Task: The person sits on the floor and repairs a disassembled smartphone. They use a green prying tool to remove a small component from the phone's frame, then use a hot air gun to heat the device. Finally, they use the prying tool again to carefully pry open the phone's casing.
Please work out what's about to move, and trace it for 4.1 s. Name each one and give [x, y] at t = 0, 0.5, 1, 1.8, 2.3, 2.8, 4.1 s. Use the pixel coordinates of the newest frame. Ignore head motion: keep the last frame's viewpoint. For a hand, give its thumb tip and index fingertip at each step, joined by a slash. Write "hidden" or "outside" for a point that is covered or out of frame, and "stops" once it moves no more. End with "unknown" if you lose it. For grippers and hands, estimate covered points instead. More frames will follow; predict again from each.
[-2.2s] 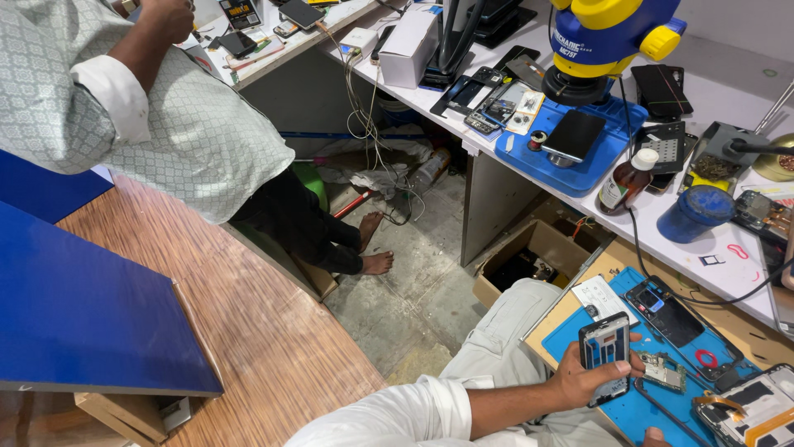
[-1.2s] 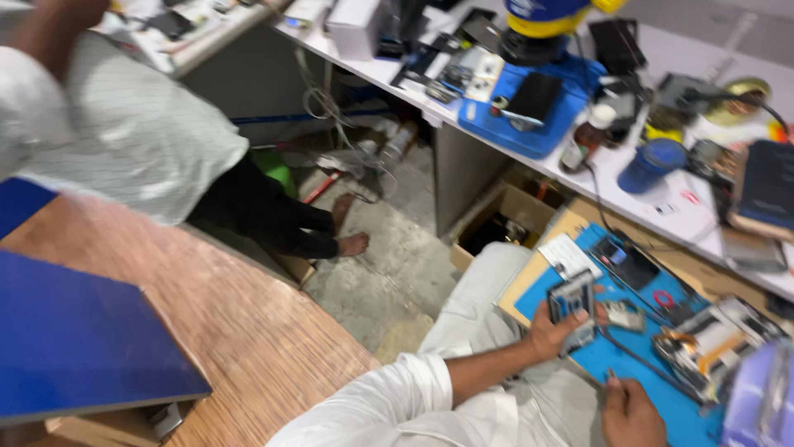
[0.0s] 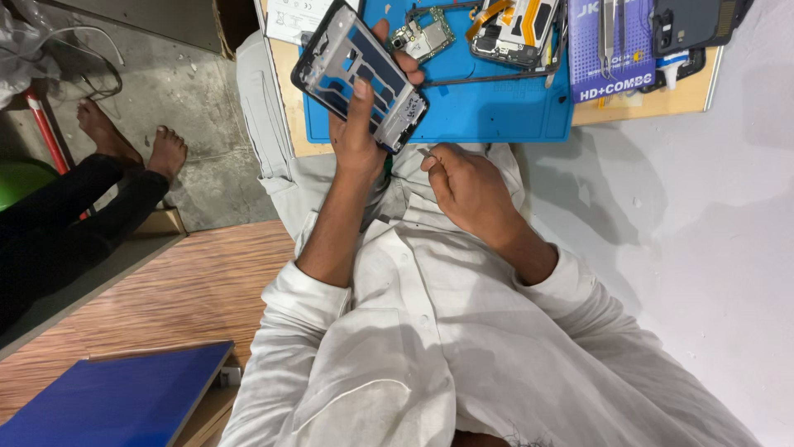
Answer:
phone frame with blue and black strips: [361, 77] [366, 80] [370, 83] [373, 100] [367, 97] [364, 97] [360, 98]
green-handled prying blade: [429, 155] [417, 155] [414, 159] [410, 164] hidden hidden hidden
left hand: [361, 84]/[377, 30] [352, 89]/[386, 34] [355, 104]/[389, 38] [342, 138]/[401, 54] [343, 130]/[395, 54] [344, 132]/[395, 53] [339, 130]/[388, 53]
right hand: [435, 166]/[430, 164] [414, 163]/[424, 166] [412, 163]/[420, 165] [407, 169]/[411, 169] stops

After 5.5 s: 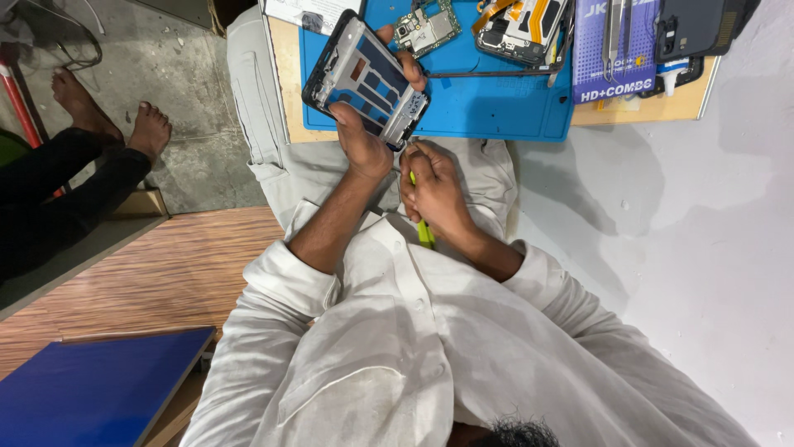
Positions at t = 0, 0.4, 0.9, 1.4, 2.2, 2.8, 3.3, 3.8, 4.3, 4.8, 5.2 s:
green-handled prying blade: [421, 217] [448, 232] [445, 232] [442, 232] [431, 226] [431, 218] [446, 230] [442, 229] [461, 227] hidden hidden
left hand: [336, 117]/[386, 32] [342, 125]/[385, 38] [347, 135]/[393, 51] [340, 138]/[390, 57] [344, 138]/[390, 55] [326, 129]/[378, 50] [326, 131]/[379, 49] [335, 136]/[383, 53] [322, 129]/[374, 47] [326, 129]/[379, 47] [327, 130]/[382, 47]
right hand: [409, 153]/[405, 174] [415, 151]/[413, 173] [415, 146]/[412, 171] [417, 146]/[415, 166] [411, 142]/[411, 166] [412, 147]/[406, 170] [413, 145]/[413, 167] [411, 144]/[409, 163] [417, 146]/[419, 165] [416, 142]/[425, 149] [412, 149]/[423, 157]

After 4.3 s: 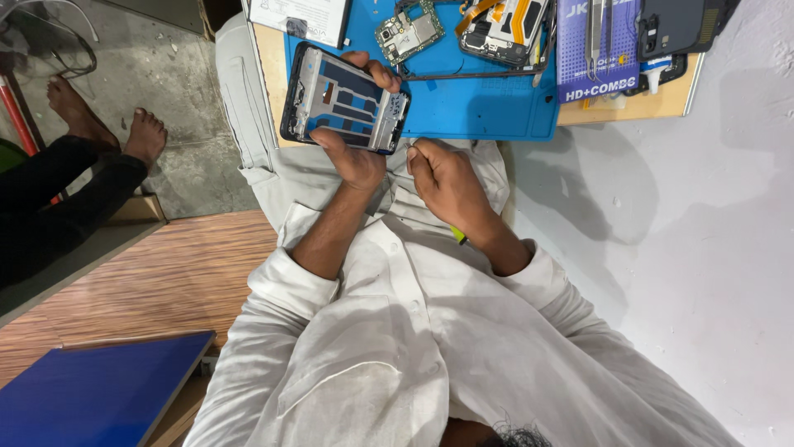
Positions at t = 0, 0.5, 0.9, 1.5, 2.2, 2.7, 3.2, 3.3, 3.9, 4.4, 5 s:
green-handled prying blade: [457, 232] hidden hidden hidden [435, 238] hidden hidden hidden [436, 238] stops
left hand: [313, 142]/[363, 59] [317, 141]/[367, 60] [318, 143]/[370, 60] [335, 152]/[386, 68] [327, 149]/[377, 66] [323, 151]/[377, 69] [326, 151]/[380, 70] [327, 152]/[380, 70] [321, 152]/[373, 66] stops
right hand: [409, 153]/[413, 172] [409, 150]/[418, 156] [405, 157]/[416, 164] [402, 160]/[412, 167] [397, 158]/[404, 182] [400, 160]/[410, 176] [400, 161]/[408, 175] [400, 161]/[407, 174] [394, 161]/[396, 176] [399, 158]/[407, 174] [397, 157]/[398, 171]

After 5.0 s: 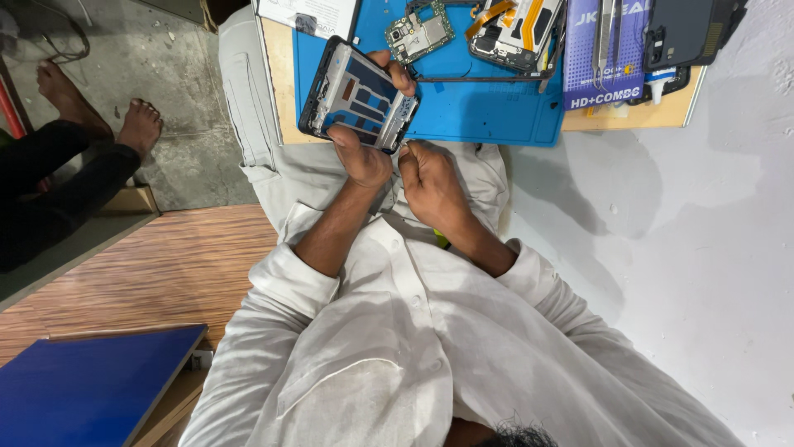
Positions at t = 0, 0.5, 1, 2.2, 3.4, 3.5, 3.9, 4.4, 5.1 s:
phone frame with blue and black strips: [359, 96] [357, 92] [360, 90] [356, 88] [350, 83] [355, 85] [353, 86] [356, 84] [347, 78]
left hand: [332, 139]/[385, 56] [325, 132]/[384, 51] [334, 134]/[389, 52] [329, 129]/[385, 50] [324, 126]/[378, 45] [327, 125]/[381, 45] [327, 127]/[380, 46] [328, 129]/[383, 47] [307, 113]/[373, 44]

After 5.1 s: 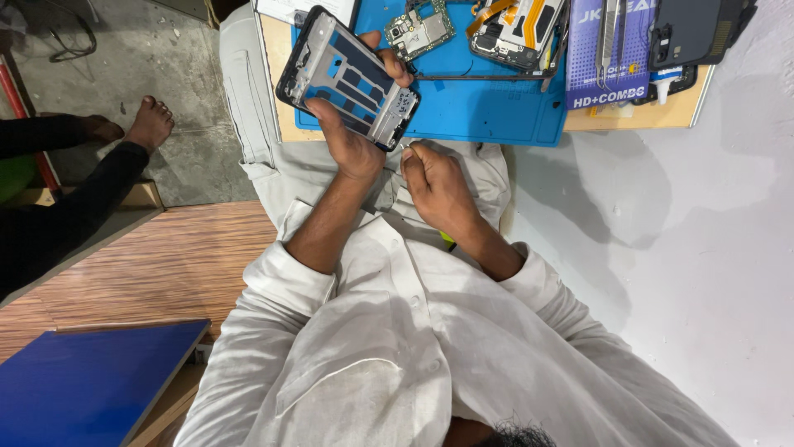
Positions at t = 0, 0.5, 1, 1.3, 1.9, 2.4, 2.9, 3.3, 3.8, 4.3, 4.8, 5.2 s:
phone frame with blue and black strips: [349, 78] [351, 81] [356, 85] [356, 85] [356, 89] stops
left hand: [308, 112]/[375, 46] [313, 104]/[383, 47] [322, 117]/[391, 49] [326, 118]/[393, 51] [328, 119]/[395, 52] [330, 121]/[395, 53] [331, 120]/[396, 54] [331, 123]/[395, 56] [332, 123]/[395, 55] [324, 121]/[391, 54] [332, 121]/[395, 54] [334, 120]/[394, 57]
right hand: [403, 153]/[409, 176] [403, 155]/[411, 168] [398, 157]/[406, 160] [403, 158]/[413, 161] [402, 158]/[412, 163] [404, 159]/[414, 163] [403, 161]/[412, 162] [404, 160]/[413, 163] [404, 160]/[415, 163] [399, 162]/[408, 168] [401, 163]/[408, 175] [401, 159]/[412, 165]

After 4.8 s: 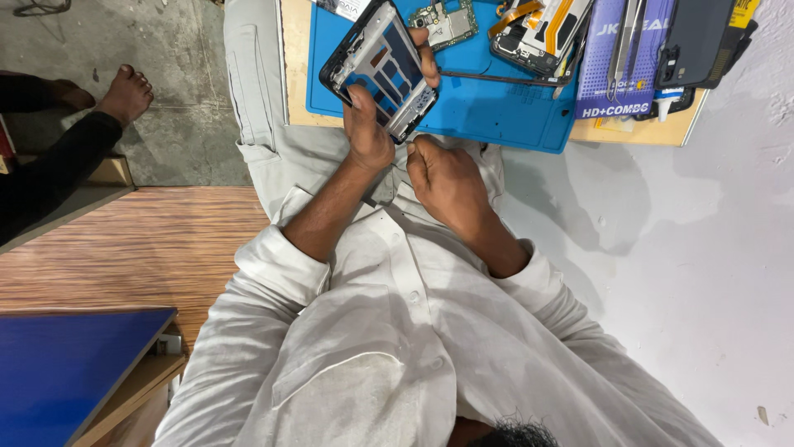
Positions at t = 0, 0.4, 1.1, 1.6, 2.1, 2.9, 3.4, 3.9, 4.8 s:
phone frame with blue and black strips: [378, 70] [376, 72] [372, 68] [336, 43] [284, 68] [351, 66] [328, 60] [225, 107] [204, 120]
green-handled prying blade: hidden hidden [441, 227] [534, 182] [514, 209] [486, 207] [525, 203] hidden hidden
left hand: [351, 100]/[419, 35] [353, 99]/[418, 37] [342, 101]/[411, 38] [236, 53]/[378, 5] [164, 105]/[311, 23] [233, 34]/outside [212, 41]/outside [124, 113]/[220, 42] [119, 124]/[196, 59]
right hand: [409, 152]/[415, 164] [409, 148]/[420, 154] [404, 143]/[407, 163] [552, 109]/[527, 140] [517, 148]/[512, 146] [476, 170]/[467, 180] [549, 132]/[535, 148] outside unknown

